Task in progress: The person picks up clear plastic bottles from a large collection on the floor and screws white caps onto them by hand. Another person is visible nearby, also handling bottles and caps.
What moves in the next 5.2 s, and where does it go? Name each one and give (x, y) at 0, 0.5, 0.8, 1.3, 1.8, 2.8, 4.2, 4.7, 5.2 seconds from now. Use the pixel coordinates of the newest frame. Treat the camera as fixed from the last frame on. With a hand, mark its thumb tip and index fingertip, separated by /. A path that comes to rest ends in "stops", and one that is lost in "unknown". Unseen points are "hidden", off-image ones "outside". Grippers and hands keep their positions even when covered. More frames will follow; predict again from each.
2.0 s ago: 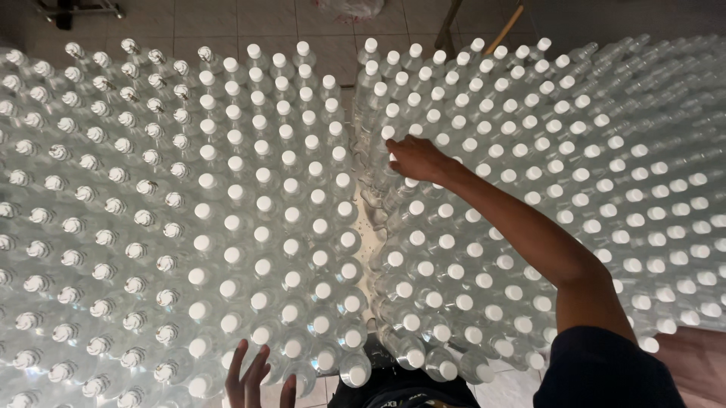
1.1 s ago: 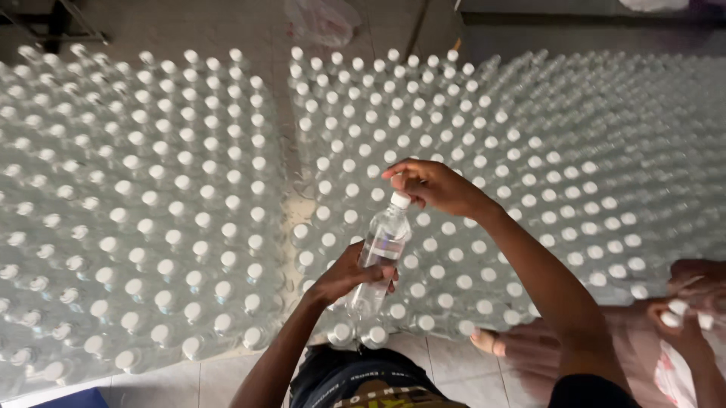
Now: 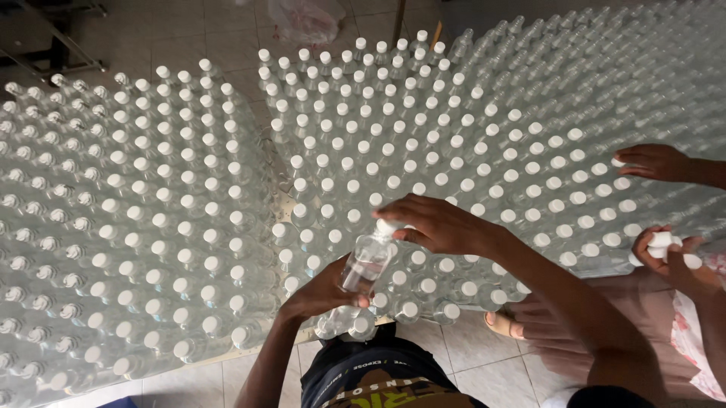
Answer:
clear plastic bottle with white cap: (363, 272) (357, 297) (355, 304) (349, 305) (323, 311) (257, 236) (243, 71) (227, 70) (227, 70)
left hand: (375, 302)/(379, 266) (360, 326)/(371, 294) (351, 334)/(373, 300) (339, 332)/(351, 296) (311, 336)/(327, 298) (245, 244)/(244, 195) unknown
right hand: (393, 233)/(378, 217) (393, 260)/(416, 263) (406, 292)/(389, 255) (389, 248)/(420, 282) (355, 259)/(390, 270) (295, 190)/(312, 204) (233, 68)/(240, 60) (218, 62)/(224, 46) (337, 142)/(339, 110)

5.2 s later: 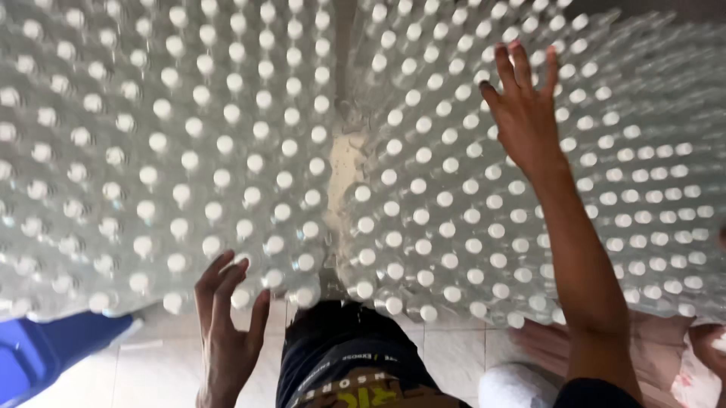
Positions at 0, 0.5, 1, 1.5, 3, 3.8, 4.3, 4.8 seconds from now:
clear plastic bottle with white cap: (362, 286) (362, 286) (361, 283) (363, 328) (450, 296) (403, 366) (446, 367) (465, 370)
left hand: (262, 294)/(245, 265) (312, 348)/(302, 332) (325, 359)/(318, 335) (360, 371)/(345, 304) (474, 337)/(453, 283) (389, 387)/(419, 357) (440, 406)/(451, 347) outside/(457, 341)
right hand: (470, 121)/(488, 83) (397, 292)/(394, 281) (364, 289)/(362, 275) (362, 342)/(364, 324) (529, 320)/(524, 297) (463, 380)/(469, 351) (505, 379)/(502, 342) (518, 344)/(524, 361)

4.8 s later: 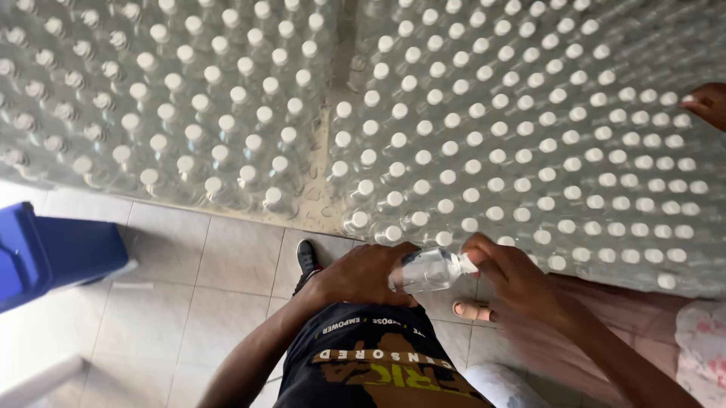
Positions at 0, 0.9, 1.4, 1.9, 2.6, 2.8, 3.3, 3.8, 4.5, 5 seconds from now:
clear plastic bottle with white cap: (417, 272) (366, 313) (350, 207) (329, 196) (305, 193) stops
clear plastic bottle with white cap: (339, 176) (339, 176) (339, 176) (339, 176) (339, 176) (339, 176) (338, 173) (371, 186) (448, 185) (479, 191)
left hand: (412, 302)/(415, 250) (340, 329)/(384, 323) (338, 207)/(356, 170) (326, 231)/(303, 180) (282, 220)/(283, 213) (280, 221)/(282, 214) (294, 247)/(304, 240) (380, 229)/(358, 148) (472, 184)/(458, 187) (502, 222)/(474, 190)
right hand: (472, 251)/(477, 272) (418, 327)/(434, 292) (416, 163)/(427, 192) (348, 182)/(350, 166) (299, 189)/(304, 176) (298, 191)/(308, 168) (335, 175)/(342, 161) (398, 191)/(399, 161) (548, 212)/(539, 201) (550, 203)/(544, 180)

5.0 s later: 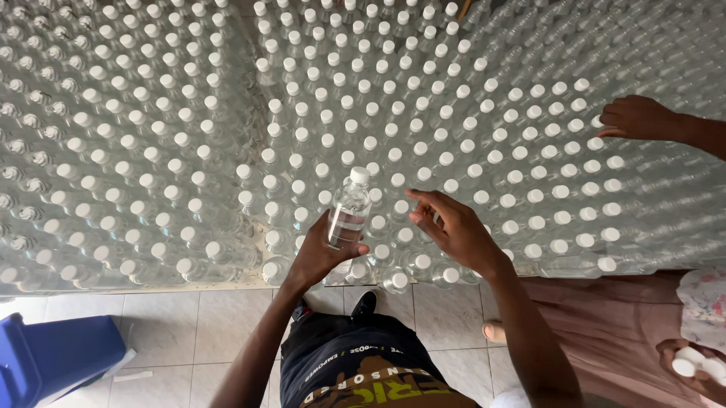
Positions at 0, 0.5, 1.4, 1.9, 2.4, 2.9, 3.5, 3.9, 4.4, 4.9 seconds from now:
clear plastic bottle with white cap: (347, 221) (338, 260) (317, 291) (331, 289) (242, 209) (153, 212) (217, 223) (222, 226) stops
clear plastic bottle with white cap: (251, 205) (251, 205) (251, 205) (251, 205) (251, 205) (251, 205) (251, 205) (251, 205) (245, 206) (218, 182)
left hand: (370, 245)/(352, 220) (342, 303)/(343, 256) (308, 330)/(323, 288) (319, 322)/(340, 285) (217, 213)/(235, 176) (168, 257)/(133, 227) (239, 278)/(247, 269) (240, 278)/(249, 269) (236, 297)/(244, 286) (182, 270)/(184, 260)
right hand: (415, 216)/(406, 195) (376, 244)/(383, 234) (364, 271)/(380, 282) (386, 261)/(406, 272) (302, 180)/(315, 204) (152, 197)/(158, 181) (209, 223)/(216, 215) (214, 229)/(218, 216) (244, 208)/(252, 193) (218, 186)/(227, 165)

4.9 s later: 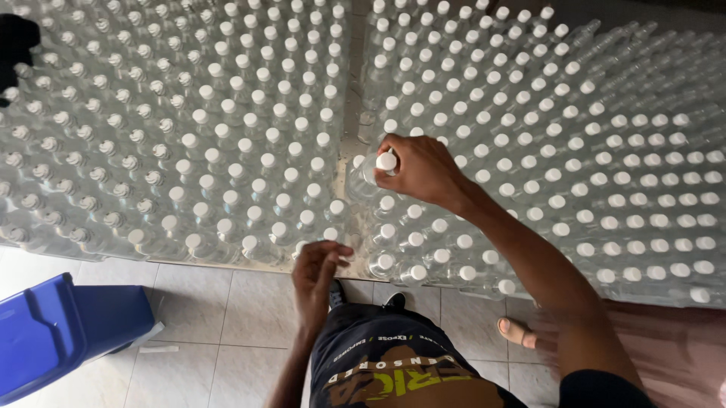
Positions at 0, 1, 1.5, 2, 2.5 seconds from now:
clear plastic bottle with white cap: (378, 172) (483, 220) (501, 221) (509, 255) (486, 259)
left hand: (338, 253)/(338, 244) (503, 229)/(486, 223) (526, 252)/(494, 226) (513, 291)/(496, 244) (470, 292)/(474, 248)
right hand: (377, 176)/(383, 157) (568, 233)/(558, 222) (567, 229)/(557, 205) (560, 241)/(546, 228) (531, 264)/(525, 239)

